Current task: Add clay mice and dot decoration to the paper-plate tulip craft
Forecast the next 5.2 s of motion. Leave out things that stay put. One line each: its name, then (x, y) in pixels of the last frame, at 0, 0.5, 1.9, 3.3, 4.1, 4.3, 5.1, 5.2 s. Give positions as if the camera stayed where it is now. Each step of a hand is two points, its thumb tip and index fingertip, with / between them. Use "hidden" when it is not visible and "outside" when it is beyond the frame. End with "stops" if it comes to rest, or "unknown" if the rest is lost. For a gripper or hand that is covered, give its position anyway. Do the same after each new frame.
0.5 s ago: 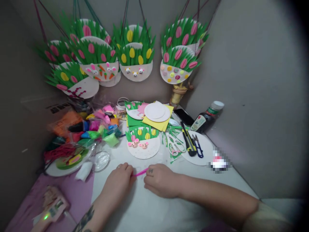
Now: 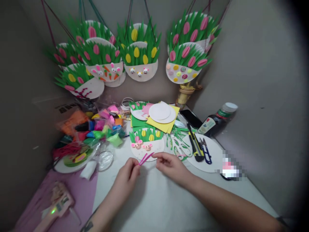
pink plastic sculpting tool: (147, 159) (148, 181) (158, 143) (155, 159) (154, 151) stops
pink plastic sculpting tool: (143, 159) (144, 183) (133, 180) stops
small bag of white clay: (89, 169) (89, 169) (136, 158) (138, 156) (139, 157) stops
left hand: (139, 165)/(138, 170) (109, 182)/(109, 182) (134, 162)/(140, 151) (136, 161)/(135, 148) (134, 159)/(137, 149) stops
right hand: (155, 164)/(151, 158) (144, 174)/(147, 178) (146, 150)/(141, 153) (148, 159)/(139, 158) (149, 152)/(148, 155) (148, 150)/(147, 154) (146, 151)/(147, 155) (144, 150)/(147, 154)

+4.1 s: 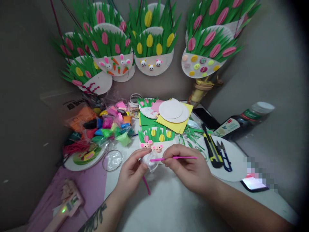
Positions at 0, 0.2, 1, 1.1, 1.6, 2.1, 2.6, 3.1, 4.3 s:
pink plastic sculpting tool: (173, 159) (173, 158) (170, 156) (170, 156) (164, 152) (169, 143) (165, 153) (143, 166) (143, 187)
tiny white clay piece: hidden hidden hidden hidden hidden (158, 149) (145, 159) (132, 163) hidden
left hand: (147, 164)/(150, 152) (147, 164)/(150, 153) (146, 162)/(150, 154) (146, 162)/(150, 154) (145, 160)/(149, 153) (142, 157)/(144, 149) (132, 148)/(147, 147) (119, 145)/(135, 136) (117, 147)/(136, 140)
right hand: (166, 159)/(166, 163) (166, 157)/(165, 162) (162, 157)/(164, 162) (161, 157)/(164, 161) (160, 148)/(164, 153) (169, 139)/(171, 142) (163, 151)/(163, 152) (153, 172)/(143, 173) (149, 188)/(141, 187)

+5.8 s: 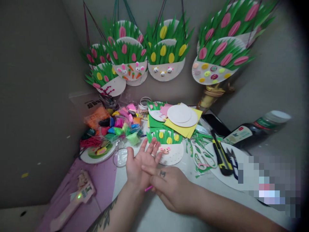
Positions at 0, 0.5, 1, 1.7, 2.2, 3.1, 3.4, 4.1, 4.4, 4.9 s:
pink plastic sculpting tool: (149, 188) (148, 190) (158, 180) (153, 189) (153, 190) hidden hidden hidden hidden hidden
tiny white clay piece: hidden hidden (147, 161) hidden hidden (132, 161) (135, 164) (132, 165) (135, 164) (138, 164)
left hand: (129, 144)/(146, 138) (130, 144)/(146, 139) (129, 145)/(147, 138) (129, 146)/(146, 139) (129, 145)/(146, 140) (112, 146)/(129, 136) (113, 149)/(132, 137) (112, 150)/(130, 138) (113, 150)/(132, 138) (118, 148)/(136, 138)
right hand: (156, 187)/(150, 185) (154, 188)/(148, 184) (160, 181)/(153, 181) (149, 192)/(152, 185) (150, 191)/(147, 179) (147, 169)/(142, 167) (141, 168)/(136, 167) (139, 177)/(131, 167) (141, 171)/(133, 164) (142, 167)/(136, 168)

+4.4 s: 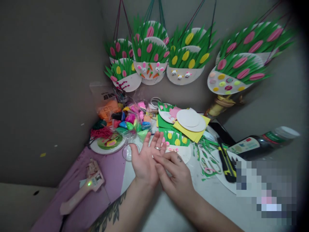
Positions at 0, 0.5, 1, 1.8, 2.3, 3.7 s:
tiny white clay piece: (153, 157) (156, 158) (159, 159) (161, 160) (164, 159) (175, 163)
left hand: (130, 141)/(149, 132) (135, 140)/(153, 133) (139, 139)/(156, 134) (145, 139)/(158, 135) (149, 141)/(156, 136) (163, 146)/(169, 135)
right hand: (159, 164)/(152, 157) (161, 160)/(155, 160) (163, 160)/(159, 158) (163, 160)/(160, 160) (163, 160)/(162, 161) (170, 165)/(170, 163)

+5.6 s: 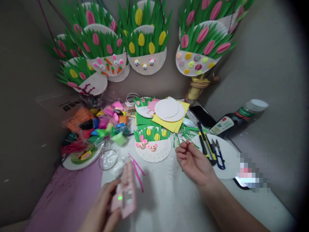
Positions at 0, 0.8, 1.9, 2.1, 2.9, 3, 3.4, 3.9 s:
tiny white clay piece: (187, 142) (180, 141) (178, 142) stops
pink hot glue gun: (125, 192) (129, 181) (137, 178) (137, 178) (137, 177) (137, 177) (137, 177) (133, 175)
left hand: (125, 201)/(128, 180) (125, 185)/(127, 173) (132, 183)/(134, 175) (132, 183)/(134, 175) (132, 181)/(133, 177) (132, 181)/(133, 177) (132, 181)/(133, 177) (128, 177)/(132, 173)
right hand: (187, 141)/(187, 142) (182, 141)/(183, 141) (180, 143)/(181, 143) stops

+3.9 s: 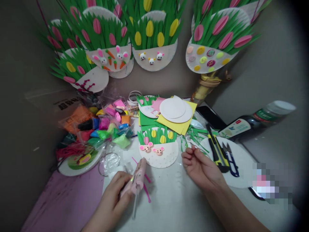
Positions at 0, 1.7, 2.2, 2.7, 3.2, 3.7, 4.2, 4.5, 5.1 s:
tiny white clay piece: (190, 146) (192, 146) (185, 153) (162, 162) (146, 157) hidden hidden hidden hidden
pink hot glue gun: (136, 180) (131, 179) (96, 196) (59, 214) stops
left hand: (133, 187)/(138, 181) (133, 183)/(134, 188) unknown
right hand: (193, 148)/(193, 147) (196, 148)/(194, 148) (185, 154)/(183, 153) (161, 164)/(163, 160) (148, 157)/(145, 157) (146, 158)/(144, 160) (145, 157)/(144, 160) (146, 158)/(144, 160) (148, 160)/(144, 162)

